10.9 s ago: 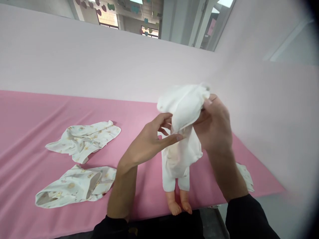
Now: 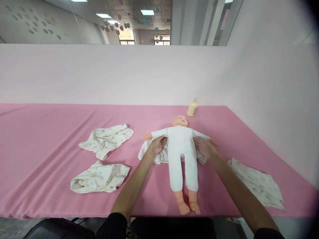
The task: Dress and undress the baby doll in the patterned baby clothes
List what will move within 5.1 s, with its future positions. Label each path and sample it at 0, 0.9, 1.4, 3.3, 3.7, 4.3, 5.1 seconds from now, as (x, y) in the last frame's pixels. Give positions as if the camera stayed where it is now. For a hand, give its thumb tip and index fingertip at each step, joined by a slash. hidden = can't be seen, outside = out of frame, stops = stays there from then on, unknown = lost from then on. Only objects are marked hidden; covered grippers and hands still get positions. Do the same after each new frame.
baby doll with white body: (181, 149) (185, 144) (183, 143) (184, 146) (183, 147) stops
white patterned baby shirt: (160, 153) (160, 151) hidden (162, 144) (162, 149) (173, 136) (173, 136)
left hand: (164, 135)/(165, 135) (146, 136)/(143, 135) unknown

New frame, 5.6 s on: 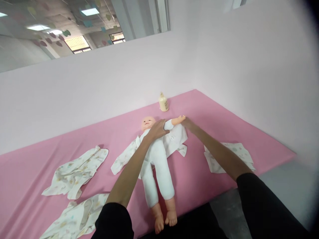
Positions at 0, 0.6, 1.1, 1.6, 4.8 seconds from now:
white patterned baby shirt: (159, 143) (173, 144) (173, 141) (173, 141) (177, 133)
left hand: (168, 131)/(168, 125) (167, 131)/(165, 128) (167, 131)/(166, 128) (171, 130)/(170, 125) (180, 126)/(176, 125)

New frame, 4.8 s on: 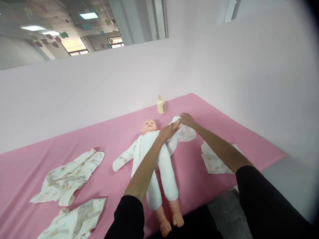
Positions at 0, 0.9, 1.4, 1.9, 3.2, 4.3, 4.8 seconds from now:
white patterned baby shirt: (175, 135) (173, 139) (172, 136) (167, 136) (158, 150) (156, 150) (154, 149)
right hand: (181, 121)/(181, 121) (174, 129)/(172, 128) (175, 136)/(176, 132) (169, 140)/(167, 140) (159, 133)/(165, 133) (150, 133)/(152, 135) (151, 132)/(153, 134)

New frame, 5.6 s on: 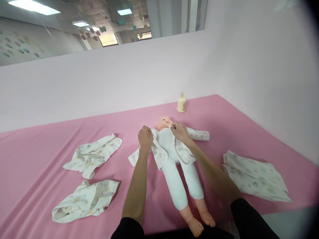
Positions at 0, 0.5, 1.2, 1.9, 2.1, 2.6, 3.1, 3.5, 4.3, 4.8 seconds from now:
left hand: (148, 130)/(150, 131) (162, 130)/(163, 131) (164, 130)/(165, 131) (164, 130)/(165, 132) (164, 129)/(165, 133) (164, 130)/(164, 133) (163, 129)/(163, 133) (163, 129)/(165, 131) (156, 141)/(156, 141) (149, 135)/(152, 137)
right hand: (172, 127)/(173, 130) (170, 128)/(175, 131) (168, 129)/(171, 133) (166, 127)/(167, 131) (165, 127)/(164, 128) (164, 128)/(163, 131) (165, 130)/(163, 132) (165, 129)/(164, 131) (174, 139)/(170, 138) (177, 136)/(179, 136)

